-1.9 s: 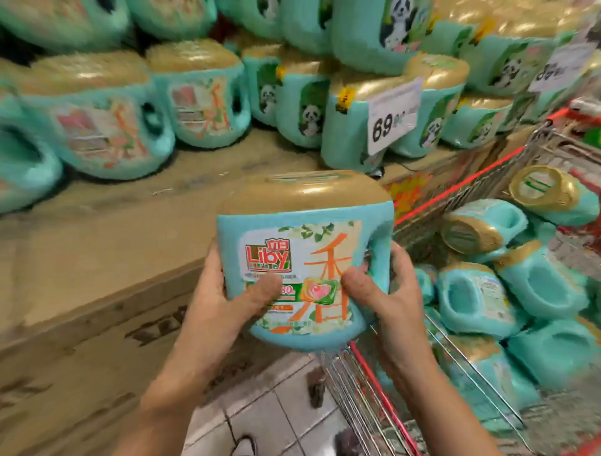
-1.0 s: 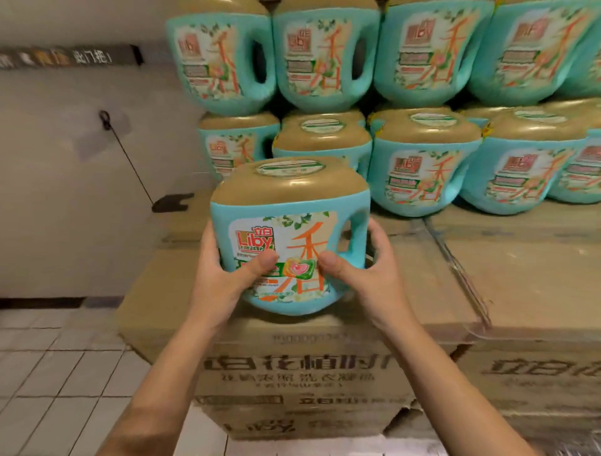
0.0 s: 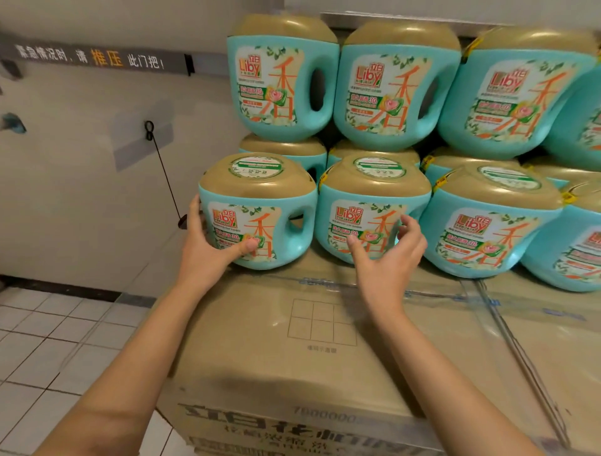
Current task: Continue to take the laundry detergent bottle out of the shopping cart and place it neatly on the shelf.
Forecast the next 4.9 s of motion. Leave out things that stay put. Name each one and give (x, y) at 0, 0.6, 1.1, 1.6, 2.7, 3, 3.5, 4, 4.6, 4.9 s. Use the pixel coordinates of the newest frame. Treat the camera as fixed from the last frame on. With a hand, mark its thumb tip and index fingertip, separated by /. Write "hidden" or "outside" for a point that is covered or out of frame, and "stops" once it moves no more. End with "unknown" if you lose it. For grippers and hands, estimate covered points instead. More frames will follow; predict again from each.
teal detergent bottle with gold lid: (258, 212) (263, 200) (262, 203) hidden hidden hidden hidden hidden hidden hidden
teal detergent bottle with gold lid: (373, 207) (371, 205) (369, 246) (369, 246) hidden hidden hidden hidden hidden hidden
left hand: (260, 244)/(207, 192) (269, 229)/(208, 189) (271, 269)/(267, 252) outside outside outside outside outside unknown
right hand: (348, 238)/(399, 218) (358, 236)/(402, 219) (430, 312)/(431, 302) outside unknown

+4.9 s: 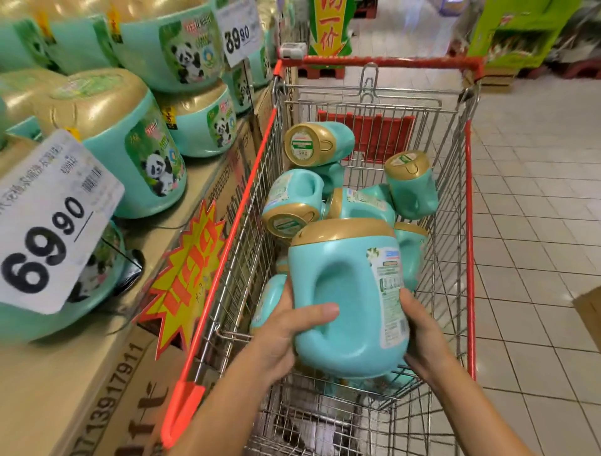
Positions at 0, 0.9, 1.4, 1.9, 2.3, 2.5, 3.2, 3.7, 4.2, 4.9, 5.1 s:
teal detergent bottle with gold lid: (347, 297) (351, 294) (335, 317) (214, 381) outside outside outside outside outside outside hidden
left hand: (334, 320)/(327, 273) (318, 302)/(289, 265) (308, 334)/(285, 281) outside/(149, 347) outside unknown
right hand: (385, 291)/(362, 281) (377, 334)/(368, 269) (392, 343)/(358, 292) (287, 359)/(254, 305) (22, 433)/(17, 376) outside outside outside outside (290, 252)/(280, 249) (336, 215)/(333, 211)

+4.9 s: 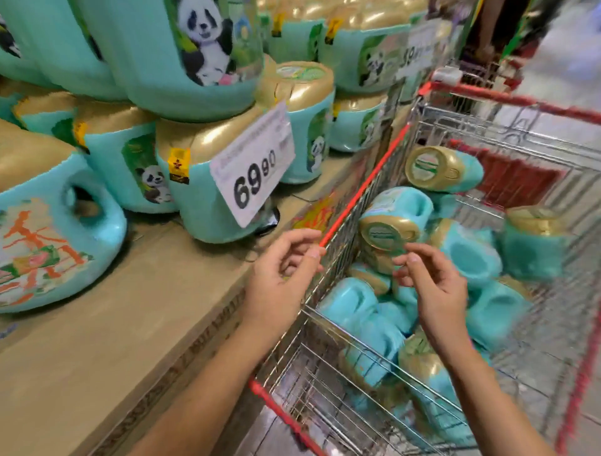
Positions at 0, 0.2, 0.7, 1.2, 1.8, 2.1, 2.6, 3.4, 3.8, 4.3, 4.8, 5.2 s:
teal detergent bottle with gold lid: (396, 219) (396, 219) (397, 217) (396, 225) (433, 266) (440, 291) (424, 286) (455, 275) (451, 277) (383, 282) (243, 382) outside
left hand: (316, 252)/(321, 237) (367, 237)/(368, 228) (368, 217)/(374, 228) (376, 220)/(383, 227) (408, 287)/(385, 249) (409, 293)/(384, 263) (379, 272)/(377, 264) (408, 287)/(396, 255) (425, 273)/(410, 243) (346, 274)/(337, 246) (202, 407)/(187, 334) outside
right hand: (407, 256)/(402, 250) (452, 242)/(451, 237) (416, 212)/(428, 213) (412, 217)/(422, 221) (468, 277)/(479, 270) (480, 306)/(496, 291) (451, 341)/(457, 296) (543, 268)/(497, 280) (535, 263)/(479, 264) (437, 292)/(424, 273) (313, 347)/(298, 303) outside

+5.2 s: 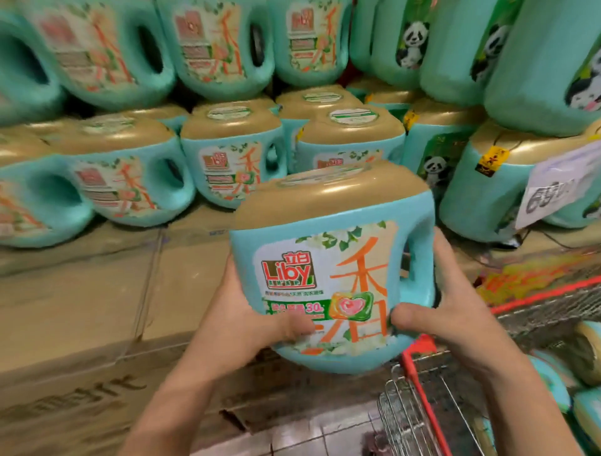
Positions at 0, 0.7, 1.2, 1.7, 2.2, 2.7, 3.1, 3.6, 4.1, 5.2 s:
teal detergent bottle with gold lid: (335, 266) (227, 215) (237, 187) (239, 185) (234, 181) hidden hidden hidden hidden hidden
left hand: (319, 331)/(289, 247) (223, 265)/(189, 201) (236, 223)/(195, 191) (231, 218)/(193, 204) (337, 257)/(337, 245) (600, 338)/outside outside outside outside outside
right hand: (385, 311)/(386, 219) (264, 260)/(292, 188) (271, 223)/(297, 184) (280, 221)/(301, 200) (411, 289)/(407, 278) outside outside outside outside outside

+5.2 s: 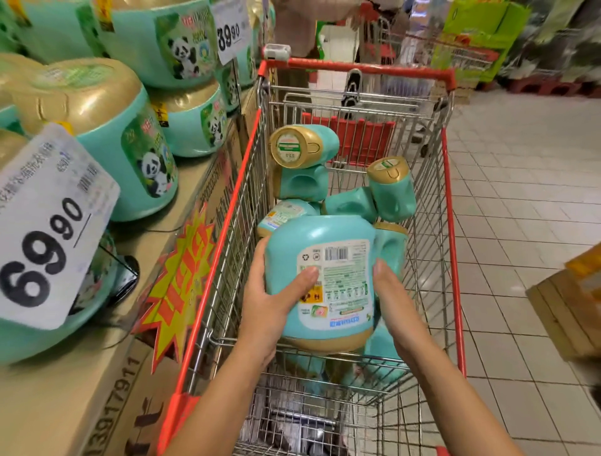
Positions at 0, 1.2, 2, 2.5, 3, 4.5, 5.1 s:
teal detergent bottle with gold lid: (321, 282) (337, 270) (340, 286) (346, 287) (360, 261) hidden hidden
left hand: (319, 277)/(293, 237) (340, 268)/(293, 221) (348, 311)/(301, 246) (344, 306)/(308, 221) (344, 305)/(297, 247) unknown
right hand: (369, 260)/(364, 253) (335, 315)/(354, 261) (389, 289)/(387, 200) (352, 315)/(341, 223) (393, 288)/(390, 244) unknown

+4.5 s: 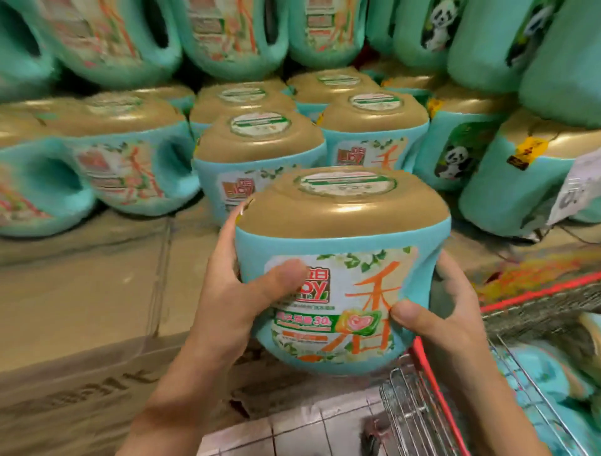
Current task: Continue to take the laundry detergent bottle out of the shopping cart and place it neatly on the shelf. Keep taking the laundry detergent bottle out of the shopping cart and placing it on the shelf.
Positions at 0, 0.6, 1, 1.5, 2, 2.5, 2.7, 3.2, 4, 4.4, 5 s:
teal detergent bottle with gold lid: (258, 160) (258, 160) (258, 160) (259, 172) (251, 172) (246, 171) (246, 171) hidden hidden hidden hidden
teal detergent bottle with gold lid: (343, 270) (150, 243) (142, 222) (126, 201) (131, 198) (126, 194) (126, 194) hidden hidden hidden hidden
left hand: (301, 280)/(270, 204) (69, 268)/(31, 183) (133, 279)/outside (123, 246)/(19, 180) (142, 239)/(26, 186) (180, 252)/(181, 239) (296, 278)/(299, 269) (560, 355)/(581, 352) (592, 340)/(554, 331) outside/(580, 338) outside
right hand: (385, 315)/(387, 246) (159, 291)/(207, 203) (162, 258)/(207, 187) (250, 214)/(305, 172) (242, 213)/(301, 177) (338, 249)/(336, 237) (415, 296)/(410, 289) outside outside outside outside

